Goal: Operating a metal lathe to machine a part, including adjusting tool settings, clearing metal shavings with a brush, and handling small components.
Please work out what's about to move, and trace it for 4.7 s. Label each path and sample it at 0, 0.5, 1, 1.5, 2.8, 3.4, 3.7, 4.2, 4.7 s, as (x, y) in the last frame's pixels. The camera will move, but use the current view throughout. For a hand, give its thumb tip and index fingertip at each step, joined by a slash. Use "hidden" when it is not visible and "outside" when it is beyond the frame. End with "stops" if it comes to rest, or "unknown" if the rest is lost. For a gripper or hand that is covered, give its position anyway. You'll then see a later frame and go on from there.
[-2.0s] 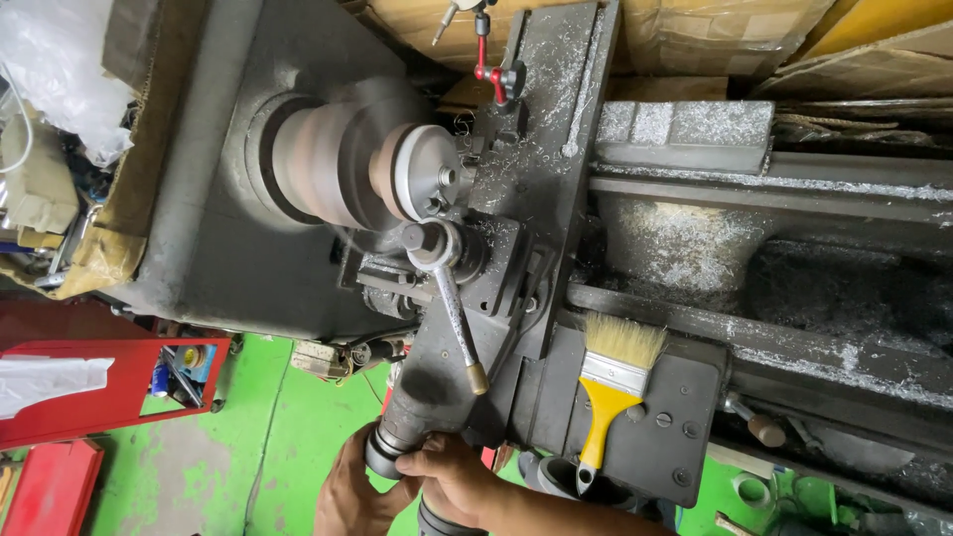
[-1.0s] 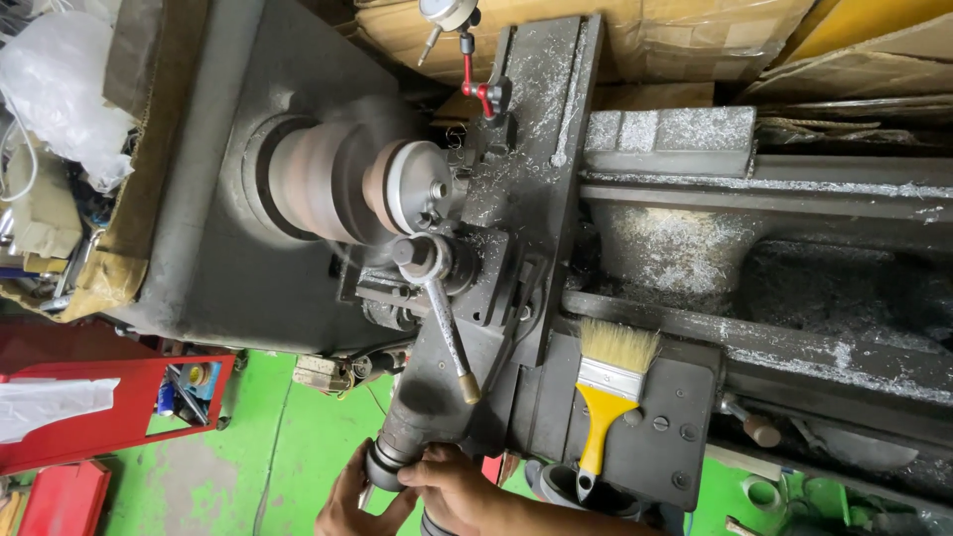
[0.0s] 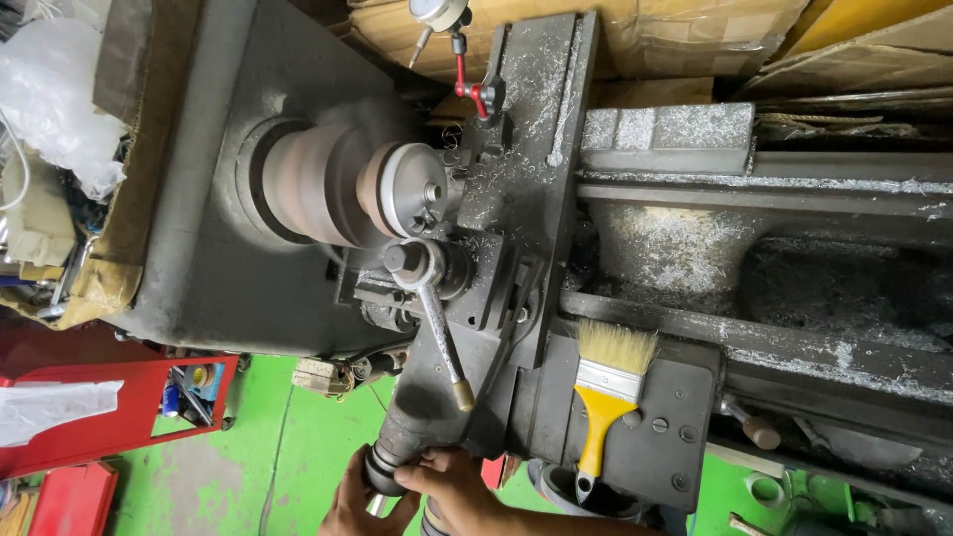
left hand: (412, 493)/(366, 450) (408, 484)/(354, 449) (411, 483)/(363, 447) (408, 493)/(364, 442) (409, 468)/(363, 452) (405, 494)/(374, 452) (400, 504)/(363, 448) (414, 478)/(372, 452) (419, 487)/(364, 444)

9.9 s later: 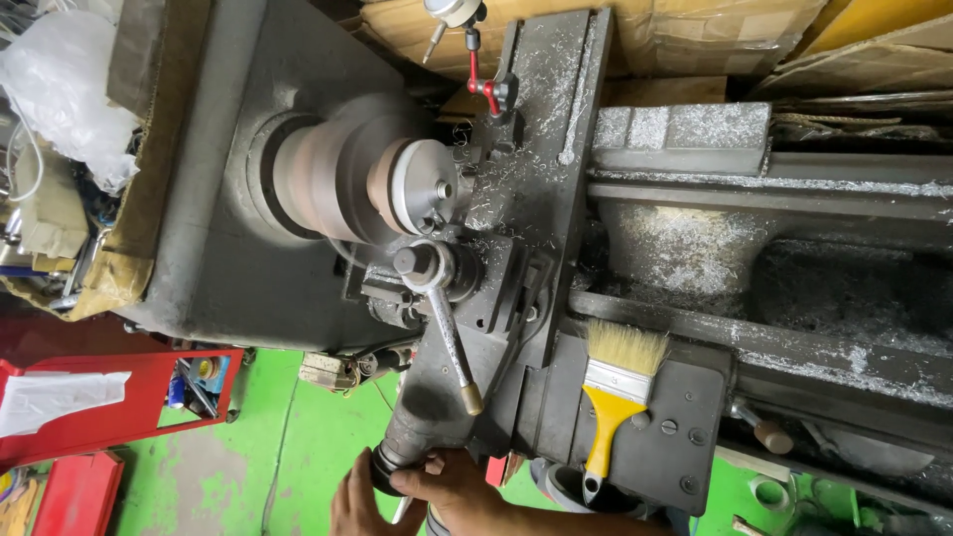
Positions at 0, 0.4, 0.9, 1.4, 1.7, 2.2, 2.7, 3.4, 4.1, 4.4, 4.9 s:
left hand: (417, 485)/(366, 452) (417, 476)/(371, 448) (419, 485)/(369, 452) (416, 500)/(374, 450) (417, 497)/(371, 445) (415, 464)/(380, 454) (421, 487)/(370, 442) (423, 488)/(374, 448) (413, 472)/(372, 448) (420, 492)/(374, 446) (418, 474)/(366, 453)

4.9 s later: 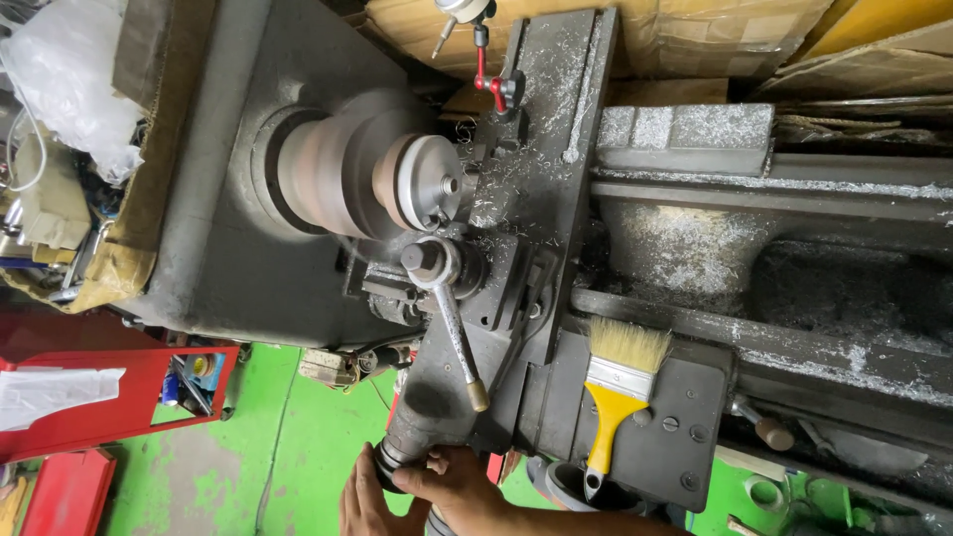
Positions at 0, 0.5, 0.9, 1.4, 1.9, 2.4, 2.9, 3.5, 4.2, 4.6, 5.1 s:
left hand: (418, 469)/(365, 447) (418, 483)/(372, 441) (424, 477)/(365, 448) (421, 482)/(371, 443) (417, 479)/(370, 447) (420, 487)/(375, 440) (422, 472)/(371, 445) (416, 489)/(378, 440) (417, 489)/(376, 441) (417, 470)/(370, 449) (416, 495)/(378, 445)

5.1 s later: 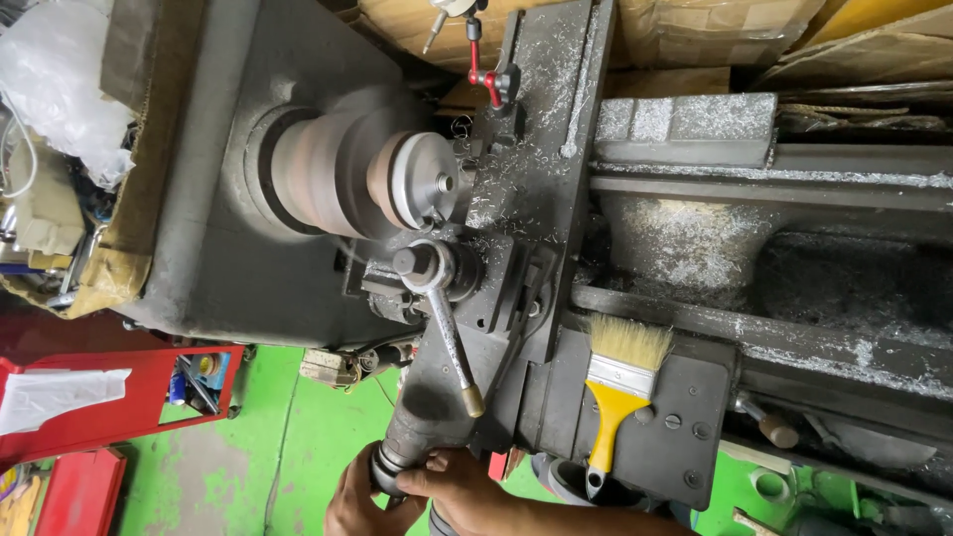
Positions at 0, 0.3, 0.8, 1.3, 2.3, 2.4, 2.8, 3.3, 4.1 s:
left hand: (417, 495)/(378, 445) (415, 460)/(372, 452) (419, 498)/(380, 449) (418, 465)/(375, 448) (411, 477)/(370, 449) (416, 478)/(370, 446) (416, 491)/(379, 443) (421, 476)/(372, 447) (422, 477)/(369, 449)
right hand: (398, 476)/(386, 445) (396, 478)/(389, 462) (403, 481)/(382, 458) (397, 479)/(391, 461) (396, 478)/(388, 457) (400, 478)/(395, 461) (400, 481)/(385, 449) (400, 480)/(396, 464) (393, 478)/(389, 470)

